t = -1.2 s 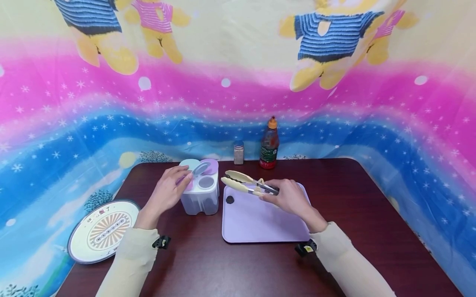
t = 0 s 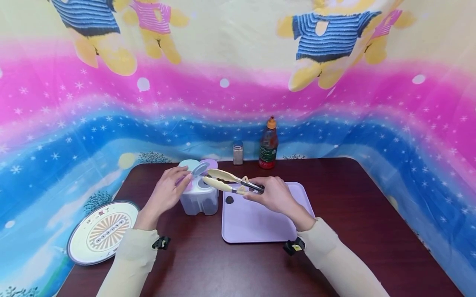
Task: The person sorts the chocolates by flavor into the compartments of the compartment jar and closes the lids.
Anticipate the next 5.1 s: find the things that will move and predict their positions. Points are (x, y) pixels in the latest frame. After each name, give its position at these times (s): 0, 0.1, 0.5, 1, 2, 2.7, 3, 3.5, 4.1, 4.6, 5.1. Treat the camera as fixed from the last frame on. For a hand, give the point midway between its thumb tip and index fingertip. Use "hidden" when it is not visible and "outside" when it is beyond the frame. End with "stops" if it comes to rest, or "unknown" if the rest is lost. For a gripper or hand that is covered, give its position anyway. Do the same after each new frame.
cream-tipped metal tongs: (234, 183) (234, 183) (241, 181) (251, 190) (251, 200) (252, 195) (252, 190) (247, 182) (236, 183) (234, 183) (241, 182)
dark round chocolate: (229, 200) (229, 200) (229, 200) (229, 200) (230, 198) (230, 190) (229, 183) (224, 174) (211, 176) hidden hidden
right hand: (248, 189) (248, 189) (255, 188) (263, 195) (262, 204) (265, 200) (265, 196) (263, 189) (251, 189) (249, 190) (255, 189)

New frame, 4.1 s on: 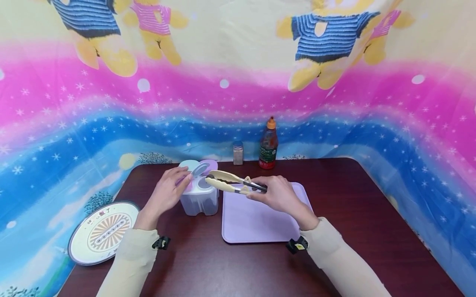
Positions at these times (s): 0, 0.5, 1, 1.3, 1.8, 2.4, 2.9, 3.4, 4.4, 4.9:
cream-tipped metal tongs: (236, 183) (233, 183) (239, 182) (247, 181) (263, 179) (280, 175) (294, 175) (306, 175) (318, 182) (318, 184)
right hand: (251, 189) (249, 190) (255, 189) (262, 188) (276, 186) (293, 184) (305, 181) (316, 181) (329, 185) (327, 194)

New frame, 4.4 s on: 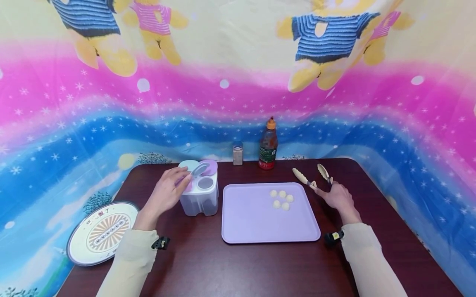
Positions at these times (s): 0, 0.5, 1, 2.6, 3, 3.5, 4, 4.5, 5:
cream-tipped metal tongs: (318, 182) (319, 185) (321, 188) (324, 191) stops
right hand: (328, 186) (327, 195) (328, 196) (302, 183) (289, 184) (273, 182) (257, 179) (240, 176) (225, 174)

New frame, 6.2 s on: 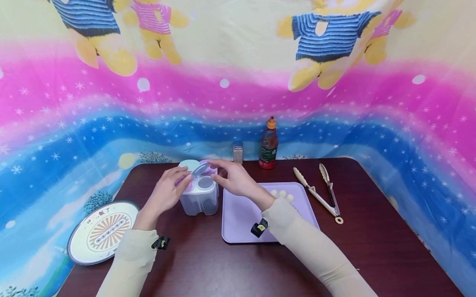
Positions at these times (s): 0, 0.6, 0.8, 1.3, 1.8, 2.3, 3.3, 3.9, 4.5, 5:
left hand: (192, 175) (192, 174) (191, 174) (192, 176) (191, 177) (191, 176) (192, 178) (193, 182) (192, 184) (192, 186)
right hand: (211, 170) (213, 174) (214, 177) (211, 182) (211, 181) (211, 181) (212, 184) (216, 184) (216, 184) (219, 181)

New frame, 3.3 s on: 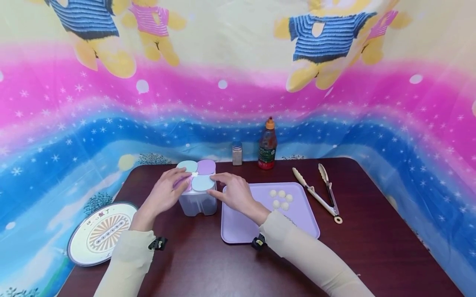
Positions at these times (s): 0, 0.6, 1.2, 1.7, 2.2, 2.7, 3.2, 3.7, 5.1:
right hand: (211, 185) (215, 184) (215, 184) (217, 181) (216, 181) (217, 181) (219, 178) (219, 180) (223, 177)

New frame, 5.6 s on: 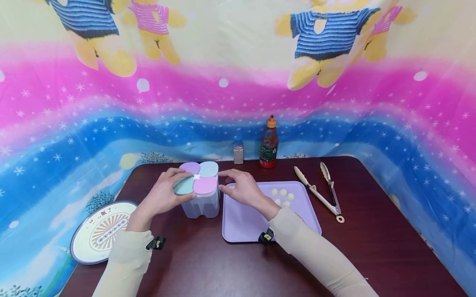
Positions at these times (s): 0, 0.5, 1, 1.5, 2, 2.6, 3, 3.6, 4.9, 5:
right hand: (220, 182) (213, 188) (213, 187) (213, 187) (219, 182) (238, 179) (256, 177) (291, 175) (329, 193) (329, 195)

